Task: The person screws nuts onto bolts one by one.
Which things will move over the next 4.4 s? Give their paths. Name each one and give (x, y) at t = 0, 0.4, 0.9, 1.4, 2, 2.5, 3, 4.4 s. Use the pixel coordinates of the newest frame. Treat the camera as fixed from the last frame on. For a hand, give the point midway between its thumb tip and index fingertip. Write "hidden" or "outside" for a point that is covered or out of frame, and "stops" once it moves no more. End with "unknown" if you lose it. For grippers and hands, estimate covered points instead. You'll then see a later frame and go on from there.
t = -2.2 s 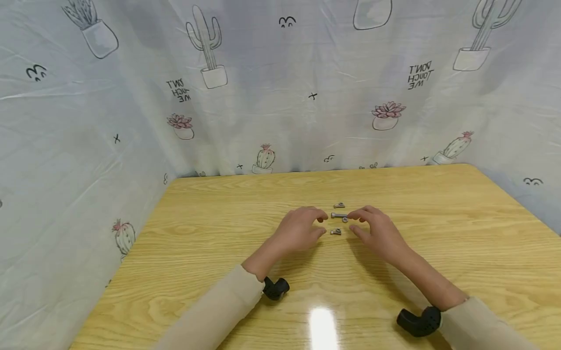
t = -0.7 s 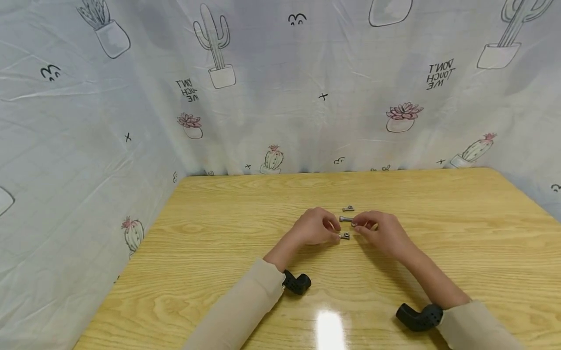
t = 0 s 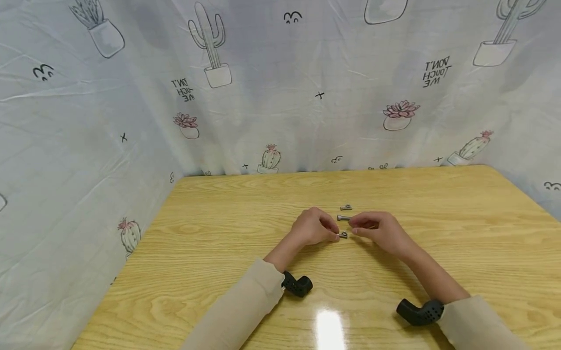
short silver bolt: (342, 237) (340, 238) (333, 233) (332, 231) (333, 229) (339, 226) (338, 220) (339, 226)
small silver nut: (345, 233) (345, 233) (344, 234) (343, 234) (344, 231) (343, 223) (342, 218) (345, 226)
left hand: (337, 238) (334, 240) (328, 233) (327, 233) (328, 231) (333, 229) (333, 222) (334, 230)
right hand: (350, 228) (347, 232) (343, 235) (341, 237) (342, 233) (341, 223) (342, 218) (344, 228)

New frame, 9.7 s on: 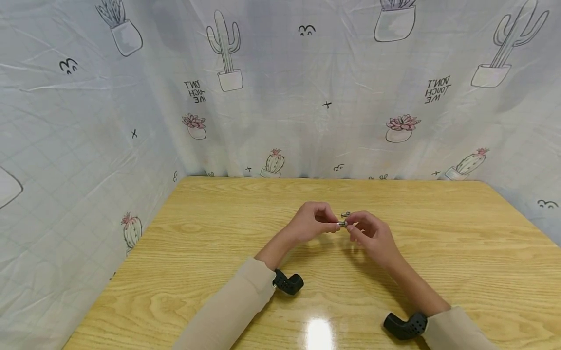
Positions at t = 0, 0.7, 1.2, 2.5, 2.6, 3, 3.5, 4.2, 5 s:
left hand: (337, 227) (342, 232) (339, 227) (340, 228) (340, 229) (344, 232) (341, 227) (349, 235) (344, 230)
right hand: (347, 225) (353, 231) (347, 224) (347, 226) (347, 226) (353, 232) (347, 224) (356, 235) (351, 227)

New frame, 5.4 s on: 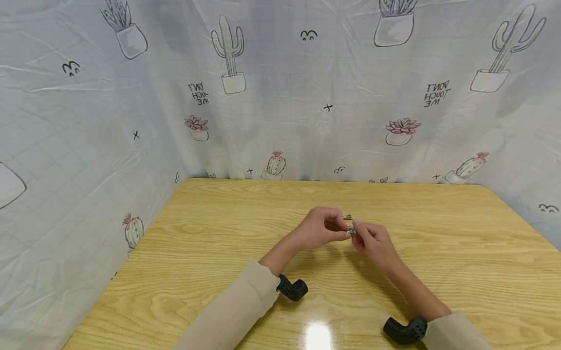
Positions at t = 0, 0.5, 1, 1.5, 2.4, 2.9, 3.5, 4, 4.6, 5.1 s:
short silver bolt: (351, 231) (345, 225) (351, 228) (344, 222) (345, 224) (347, 227) (346, 226) (347, 229) (345, 224) (347, 230)
small silver nut: (353, 231) (347, 225) (353, 227) (346, 222) (347, 224) (349, 227) (347, 226) (348, 229) (346, 224) (349, 229)
left hand: (348, 236) (342, 228) (348, 232) (341, 226) (342, 229) (345, 231) (343, 230) (345, 232) (342, 228) (344, 235)
right hand: (354, 234) (348, 226) (356, 231) (346, 223) (347, 223) (349, 230) (347, 225) (350, 232) (346, 225) (350, 234)

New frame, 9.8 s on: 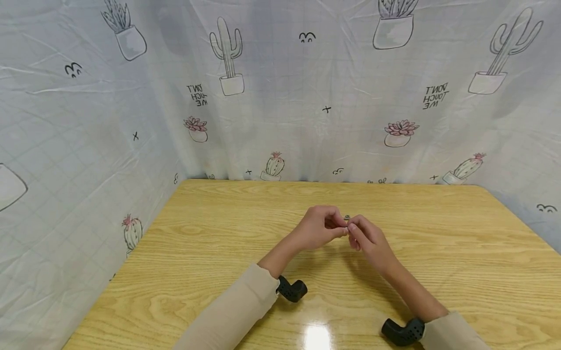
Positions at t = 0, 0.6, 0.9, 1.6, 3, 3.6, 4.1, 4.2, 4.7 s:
short silver bolt: (347, 227) (348, 228) (348, 228) (344, 225) (331, 241) stops
small silver nut: (348, 227) (349, 228) (348, 228) (343, 225) (330, 241) stops
left hand: (345, 232) (347, 232) (348, 232) (342, 230) (325, 242) (325, 245) (326, 245) (326, 244) (334, 230)
right hand: (348, 230) (351, 230) (349, 231) (348, 228) (332, 243) (331, 246) (335, 240) (340, 237) (361, 233)

